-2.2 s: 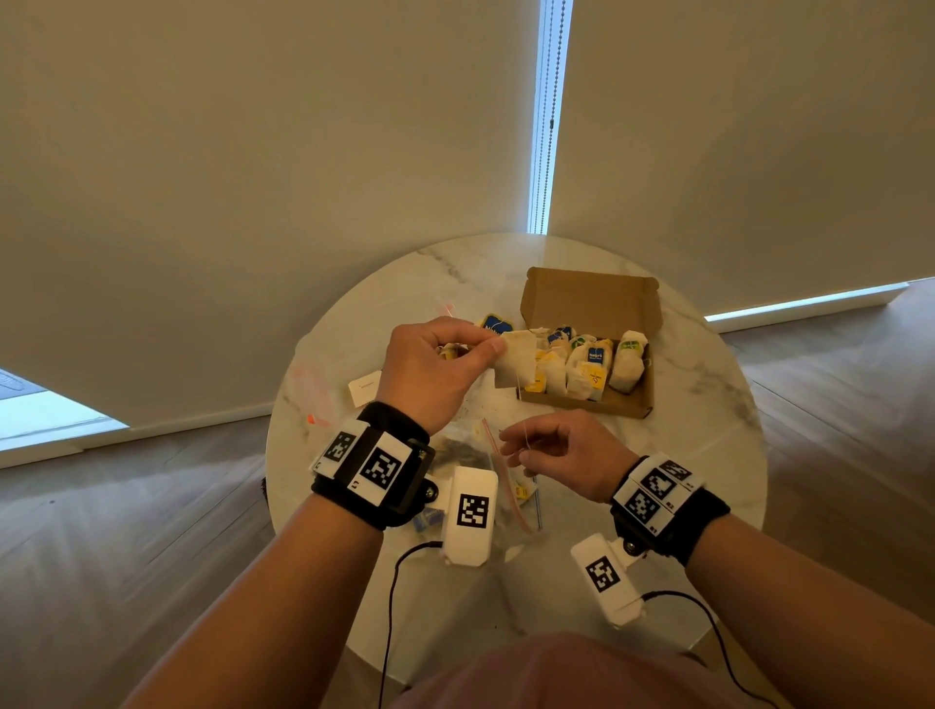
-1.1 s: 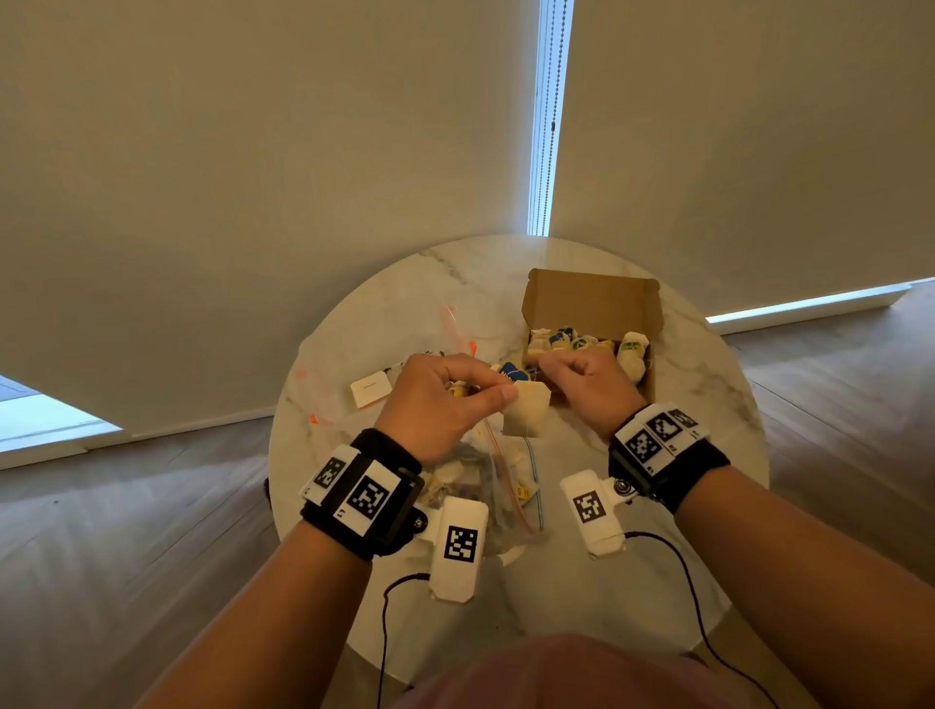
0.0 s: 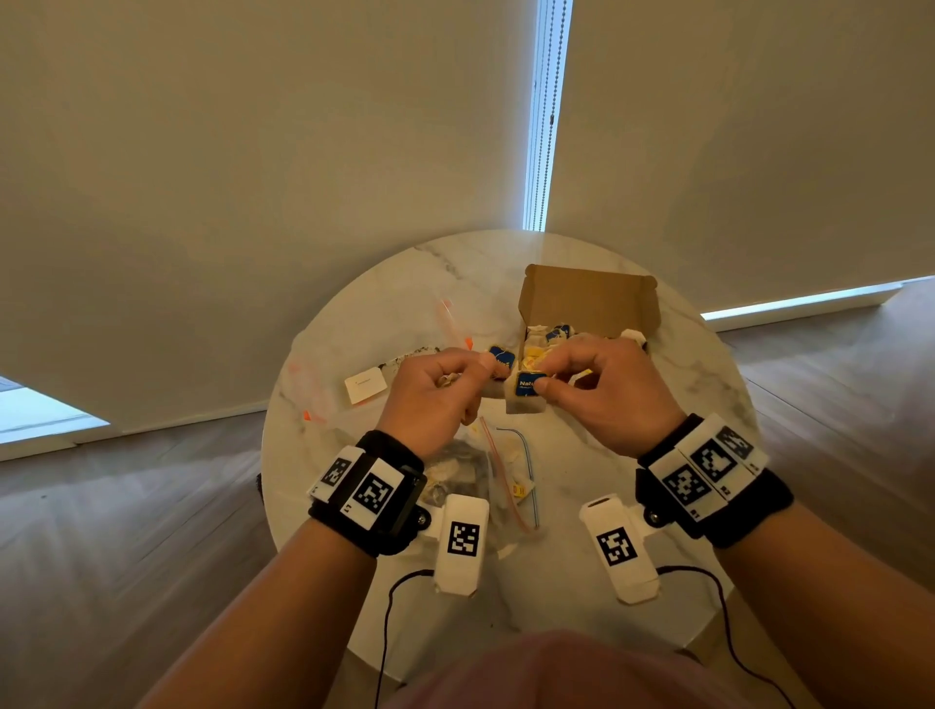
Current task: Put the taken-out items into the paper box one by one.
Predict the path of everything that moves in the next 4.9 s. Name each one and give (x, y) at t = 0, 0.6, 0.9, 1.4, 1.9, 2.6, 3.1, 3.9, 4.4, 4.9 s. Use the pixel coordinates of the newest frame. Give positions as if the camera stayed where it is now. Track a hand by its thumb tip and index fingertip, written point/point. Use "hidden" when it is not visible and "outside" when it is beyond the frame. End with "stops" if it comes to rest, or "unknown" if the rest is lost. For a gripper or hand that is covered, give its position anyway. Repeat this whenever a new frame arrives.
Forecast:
white tea bag with blue tag: (523, 393) (508, 390) (512, 389) (521, 392) (607, 338) (623, 380) (623, 375) (626, 357) stops
white tea bag with yellow tag: hidden (457, 410) (445, 388) hidden hidden hidden hidden (478, 403) (515, 392) (505, 370)
left hand: (486, 355)/(504, 371) (467, 343)/(504, 377) (490, 377)/(487, 367) (513, 393)/(512, 381) (495, 364)/(494, 369) (492, 362)/(492, 369) (488, 363)/(489, 374) (480, 371)/(501, 375) (505, 382)/(510, 380) (511, 385)/(502, 355)
right hand: (535, 381)/(527, 378) (519, 382)/(521, 367) (521, 383)/(528, 377) (530, 380)/(523, 370) (626, 331)/(622, 320) (639, 373)/(636, 374) (636, 370)/(643, 355) (498, 389)/(487, 382) (532, 361)/(515, 353) (515, 377)/(514, 368)

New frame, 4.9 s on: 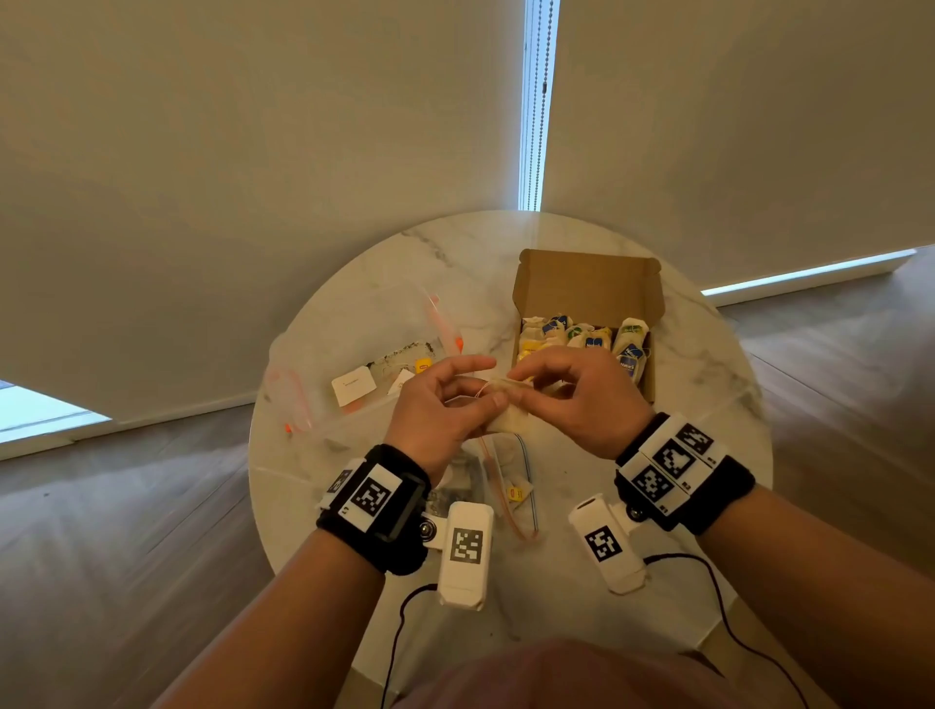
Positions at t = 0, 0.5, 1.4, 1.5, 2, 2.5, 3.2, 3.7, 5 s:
white tea bag with yellow tag: (497, 384) (494, 374) (622, 381) stops
rounded tea bag with yellow tag: hidden hidden hidden hidden hidden hidden hidden (538, 418) (523, 294)
brown tea bag with red-and-white tag: hidden hidden hidden hidden hidden hidden hidden (519, 448) (474, 355)
clear zip bag of tea bags: (489, 479) (489, 479) (489, 479) (489, 479) (508, 474) (473, 467) (477, 486) (495, 503) (468, 623)
left hand: (504, 398)/(494, 364) (504, 381)/(495, 370) (472, 398)/(485, 390) (470, 399)/(482, 390) (521, 481)/(510, 465) (464, 489)/(459, 490) (463, 489)/(460, 480) (489, 478)/(484, 451) (493, 485)/(501, 481)
right hand: (508, 390)/(507, 379) (503, 363)/(513, 390) (623, 379)/(621, 378) (624, 380)/(623, 377) (551, 436)/(558, 441) (494, 530)/(464, 476) (503, 491)/(491, 459) (536, 441)/(518, 414) (487, 344)/(472, 305)

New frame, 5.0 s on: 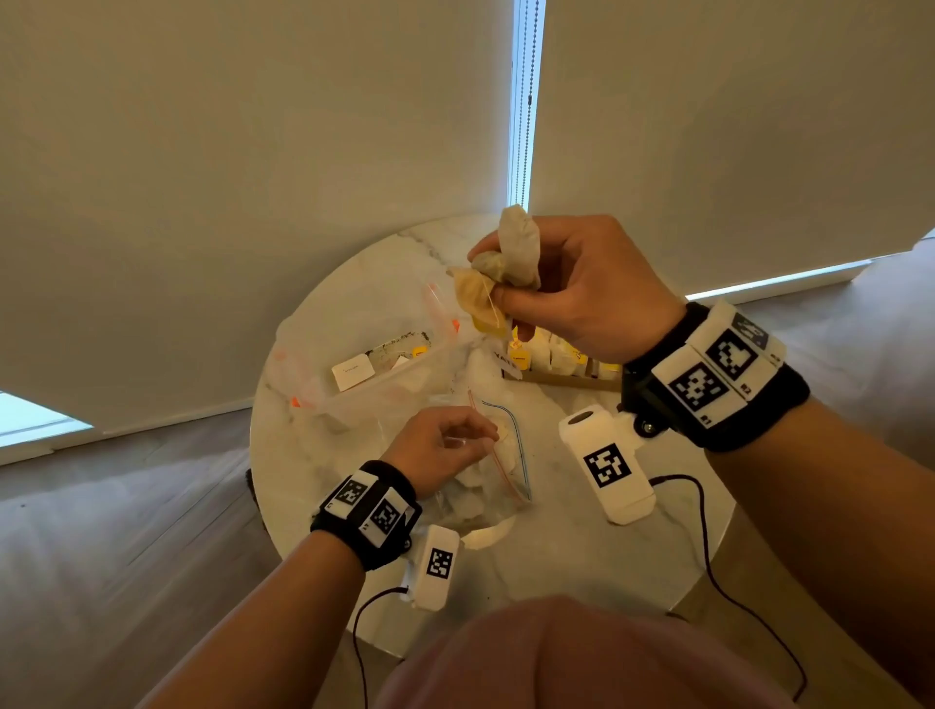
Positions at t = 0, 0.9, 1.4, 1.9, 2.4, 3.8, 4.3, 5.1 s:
rounded tea bag with yellow tag: (519, 244) (484, 369) (490, 356) (502, 328) (506, 360) (482, 325) (490, 346) (509, 338)
brown tea bag with red-and-white tag: (478, 298) (461, 412) (468, 427) (462, 426) hidden hidden hidden hidden
folded white tea bag: (489, 266) (477, 356) (472, 390) hidden hidden hidden hidden hidden
left hand: (490, 443)/(497, 439) (472, 356)/(498, 358) (476, 359)/(504, 363) (477, 372)/(492, 356) (488, 365)/(489, 365) (471, 321)/(469, 320) (480, 342)/(481, 344) (498, 337)/(500, 335)
right hand: (489, 288)/(476, 256) (486, 391)/(458, 353) (491, 360)/(498, 375) (502, 332)/(497, 338) (503, 368)/(498, 368) (508, 415)/(511, 393) (501, 365)/(488, 357) (521, 331)/(514, 318)

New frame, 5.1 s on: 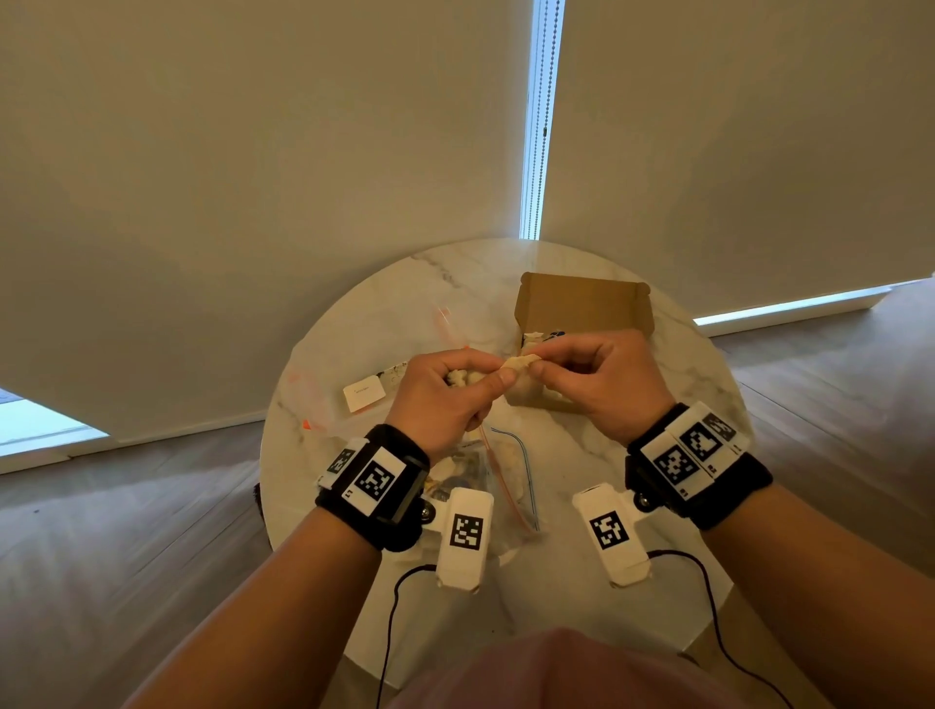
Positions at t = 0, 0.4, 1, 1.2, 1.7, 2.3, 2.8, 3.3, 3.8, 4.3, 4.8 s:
rounded tea bag with yellow tag: (520, 371) (531, 370) (524, 375) (513, 376) (525, 360) (511, 387) (522, 388) (530, 385) (523, 388) (558, 368) (613, 381)
left hand: (509, 370)/(511, 368) (503, 366)/(503, 359) (486, 344)/(511, 356) (487, 348)/(508, 367) (469, 342)/(506, 362) (486, 358)/(513, 367) (500, 363)/(520, 360) (506, 366)/(511, 352) (522, 382)/(524, 373) (512, 382)/(511, 376) (487, 383)/(493, 382)
right hand: (532, 365)/(525, 352) (539, 354)/(537, 348) (501, 379)/(491, 356) (503, 370)/(497, 363) (549, 318)/(543, 304) (525, 380)/(520, 361) (527, 359)/(516, 359) (534, 350)/(531, 358) (533, 368)/(521, 367) (568, 354)/(561, 351) (619, 372)/(616, 367)

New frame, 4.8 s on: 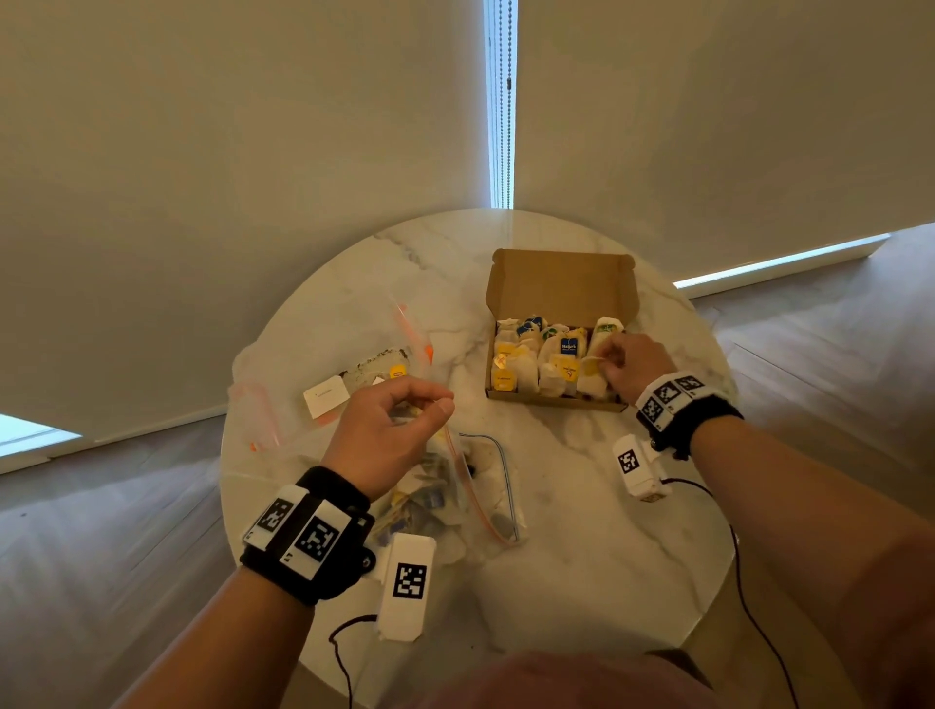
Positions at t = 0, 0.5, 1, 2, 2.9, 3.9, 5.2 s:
rounded tea bag with yellow tag: (593, 374) (584, 380) (579, 381) hidden hidden (577, 397) (577, 397)
brown tea bag with red-and-white tag: hidden hidden hidden (438, 420) (453, 415) (444, 400) (469, 447)
left hand: (443, 400)/(449, 400) (434, 391)/(441, 393) (398, 353)/(435, 373) (398, 407)/(416, 378) (440, 399)/(441, 386) (423, 372)/(430, 374) (442, 423)/(453, 410)
right hand: (599, 363)/(596, 357) (596, 362)/(591, 357) (576, 378)/(563, 376) (461, 394)/(451, 384) (476, 387)/(459, 417) (466, 449)/(458, 463) (476, 374)/(460, 356)

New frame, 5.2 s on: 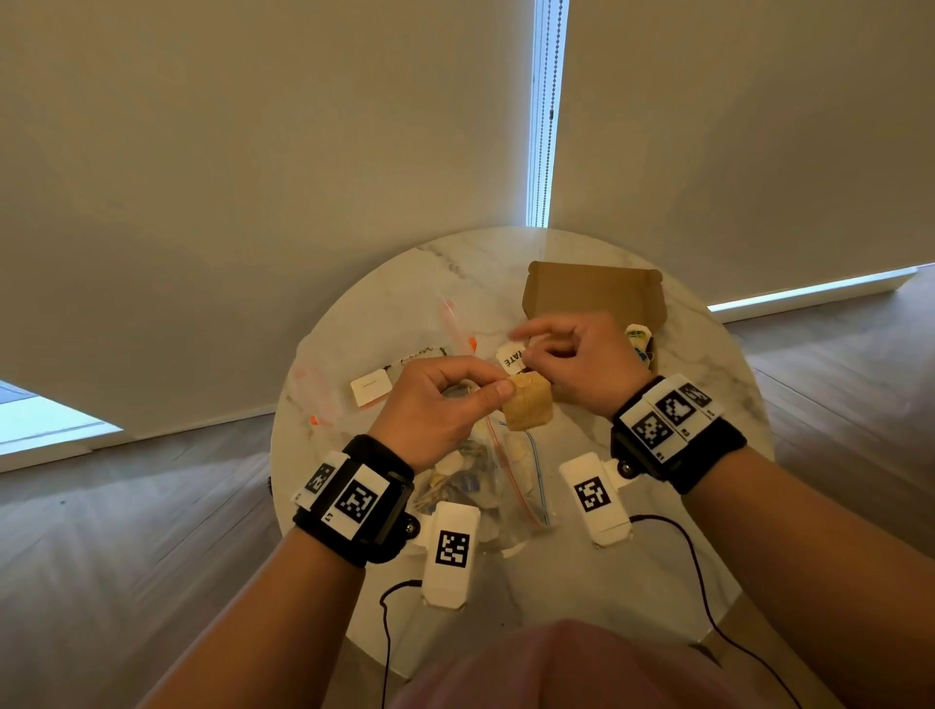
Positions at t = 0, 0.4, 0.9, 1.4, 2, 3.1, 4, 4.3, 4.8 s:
brown tea bag with red-and-white tag: (526, 401) (514, 392) (518, 389) (597, 343) (613, 365) (614, 360) hidden hidden hidden
folded white tea bag: hidden hidden hidden hidden (455, 388) (492, 379) (609, 364) (597, 371) hidden
left hand: (498, 387)/(507, 377) (493, 377)/(498, 378) (497, 377)/(504, 378) (466, 364)/(470, 375) (454, 348)/(472, 357) (494, 395)/(475, 329) (473, 383)/(483, 378) (468, 388)/(477, 382) (438, 392)/(446, 391)
right hand: (526, 351)/(512, 335) (522, 349)/(507, 348) (519, 388)/(516, 380) (594, 337)/(599, 332) (611, 360)/(618, 360) (494, 362)/(490, 372) (611, 360)/(610, 355) (598, 362)/(597, 364) (580, 361)/(587, 375)

